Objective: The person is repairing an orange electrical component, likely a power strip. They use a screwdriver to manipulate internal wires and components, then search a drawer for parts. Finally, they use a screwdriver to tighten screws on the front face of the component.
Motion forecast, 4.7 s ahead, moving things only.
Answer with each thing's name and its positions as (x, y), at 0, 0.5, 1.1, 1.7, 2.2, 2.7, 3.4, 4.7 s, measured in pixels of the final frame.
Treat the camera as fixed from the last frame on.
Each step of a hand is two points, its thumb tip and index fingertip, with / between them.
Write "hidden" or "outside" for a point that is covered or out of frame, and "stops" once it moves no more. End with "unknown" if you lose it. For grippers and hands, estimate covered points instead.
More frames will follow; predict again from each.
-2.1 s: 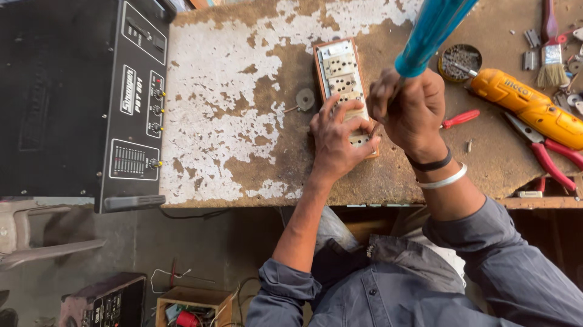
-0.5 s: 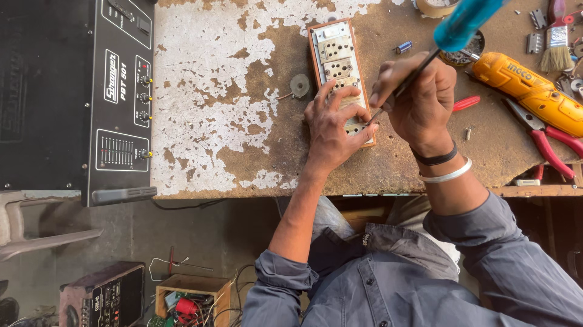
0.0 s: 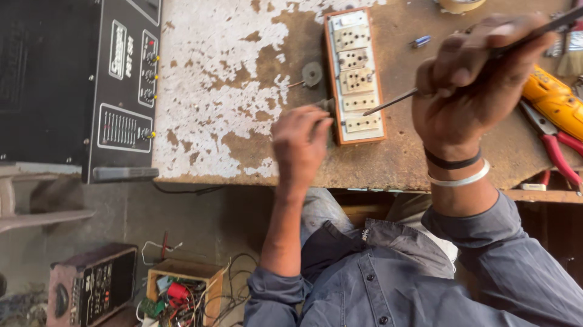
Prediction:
long screwdriver with blue handle: (496, 53) (409, 59) (418, 68) (391, 95) (398, 90) (393, 95) (403, 65) (407, 78)
left hand: (330, 121)/(325, 114) (292, 141)/(288, 125) (364, 138)/(352, 114) (360, 135)/(352, 119) stops
right hand: (542, 51)/(476, 53) (416, 73)/(379, 77) (413, 80)/(384, 74) (448, 95)/(393, 80) (442, 96)/(406, 92) (428, 84)/(398, 83) (452, 60)/(408, 62) (460, 74)/(399, 68)

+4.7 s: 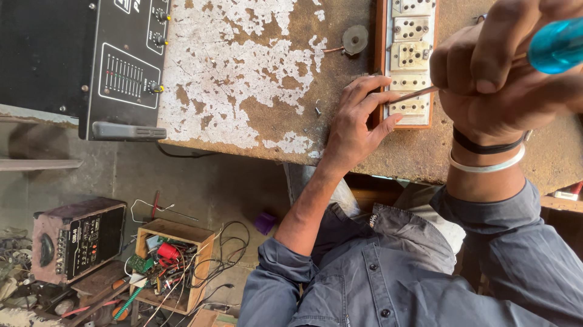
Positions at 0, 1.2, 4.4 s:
long screwdriver with blue handle: (515, 61) (504, 70) hidden
orange and white power strip: (409, 53) (405, 54) (541, 27)
left hand: (402, 119)/(395, 100) (392, 108)/(394, 98) (452, 96)/(421, 59)
right hand: outside/(511, 47) outside/(519, 35) (491, 83)/(486, 69)

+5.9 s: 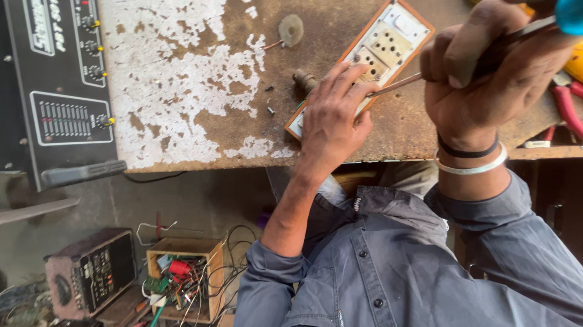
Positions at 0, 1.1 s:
long screwdriver with blue handle: (506, 41) (496, 87)
right hand: (555, 58)/(520, 2) outside/(486, 102)

